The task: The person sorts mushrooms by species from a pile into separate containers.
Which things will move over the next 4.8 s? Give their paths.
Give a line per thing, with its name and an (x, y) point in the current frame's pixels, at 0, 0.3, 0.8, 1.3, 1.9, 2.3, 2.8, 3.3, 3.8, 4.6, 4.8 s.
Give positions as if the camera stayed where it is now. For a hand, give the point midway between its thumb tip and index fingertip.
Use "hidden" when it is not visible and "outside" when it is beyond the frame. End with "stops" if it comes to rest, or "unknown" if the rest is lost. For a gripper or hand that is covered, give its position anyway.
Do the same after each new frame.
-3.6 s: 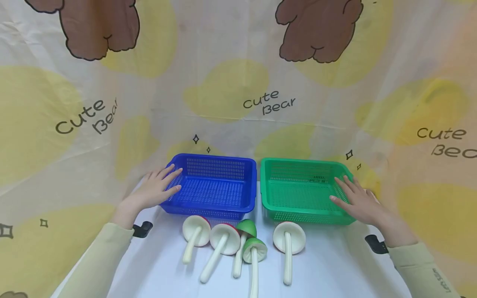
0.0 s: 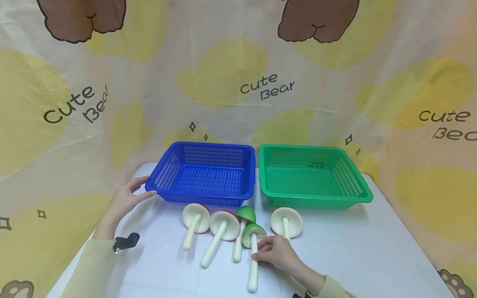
toy mushroom with shallow green cap: (254, 247) (255, 248) (255, 235) (250, 207) (244, 178) (238, 168) (235, 163) (231, 165) (236, 174) stops
right hand: (251, 254) (252, 255) (253, 243) (248, 213) (241, 184) (236, 173) (231, 167) (232, 164) (238, 169) (245, 205) (247, 215)

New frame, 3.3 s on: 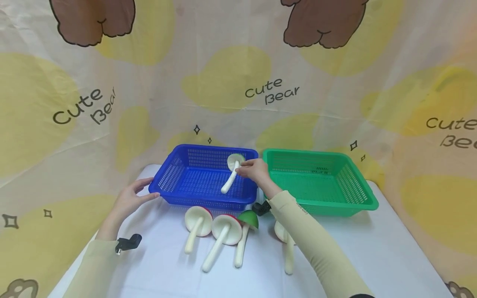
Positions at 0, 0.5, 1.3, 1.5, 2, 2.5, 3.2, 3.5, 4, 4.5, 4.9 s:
toy mushroom with shallow green cap: (234, 169) (239, 178) stops
toy mushroom with domed green cap: (245, 229) (245, 229) (245, 229) (245, 229) (245, 229) (244, 230) (246, 230) (251, 229) (254, 223) (249, 202) (245, 182)
right hand: (236, 167) (241, 173) (247, 209) (249, 219) (246, 241) (241, 240) (242, 240) (246, 240) (249, 233) (246, 212) (241, 193)

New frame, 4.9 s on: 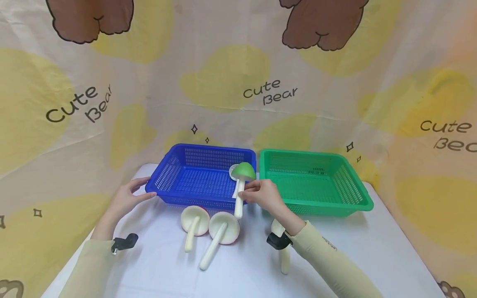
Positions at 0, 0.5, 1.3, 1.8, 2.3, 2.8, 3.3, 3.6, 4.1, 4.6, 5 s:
toy mushroom with domed green cap: (242, 182) (235, 165) (228, 161) (221, 175) stops
right hand: (238, 193) (230, 174) (223, 168) (232, 166) (252, 174) (289, 185) (326, 192) (342, 195) (361, 202) stops

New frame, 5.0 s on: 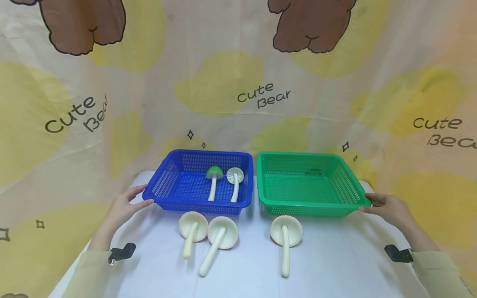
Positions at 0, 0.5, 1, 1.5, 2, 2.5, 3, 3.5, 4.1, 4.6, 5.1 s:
red-capped toy mushroom with shorter stem: (192, 231) (192, 231) (192, 231) (192, 232) (193, 233) (196, 224) (220, 202) (239, 183) (257, 170) (273, 170) (280, 166)
left hand: (146, 193) (150, 195) (172, 226) (186, 236) (189, 239) (192, 232) (216, 209) (235, 189) (254, 175) (271, 175) (278, 169)

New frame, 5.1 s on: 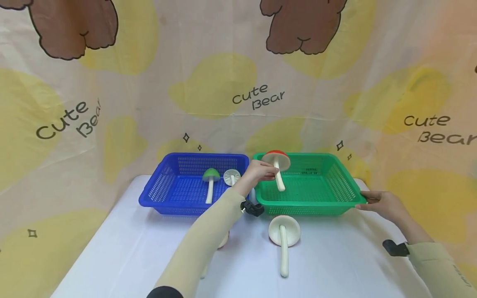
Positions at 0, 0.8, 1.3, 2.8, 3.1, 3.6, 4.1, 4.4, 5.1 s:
red-capped toy mushroom with shorter stem: (277, 166) (275, 179) stops
red-capped toy mushroom with long stem: (222, 240) (222, 240) (222, 240) (213, 237) (213, 237) (219, 237) (233, 225) (244, 214) (264, 187)
left hand: (274, 169) (255, 178) (230, 198) (208, 245) (209, 244) (215, 245) (229, 234) (240, 222) (260, 195)

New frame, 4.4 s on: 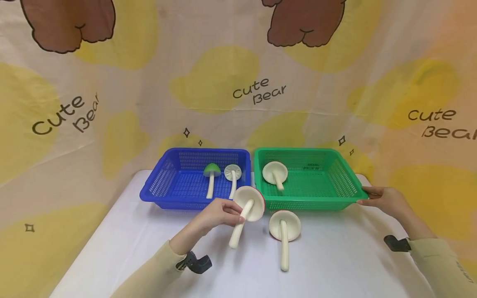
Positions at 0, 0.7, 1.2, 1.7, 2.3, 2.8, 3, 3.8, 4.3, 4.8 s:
red-capped toy mushroom with long stem: (245, 211) (266, 184) (278, 167) (286, 161) (290, 181) stops
left hand: (241, 218) (262, 191) (275, 173) (283, 166) (287, 169) (281, 171) (281, 179) (282, 223) (279, 238) (284, 246)

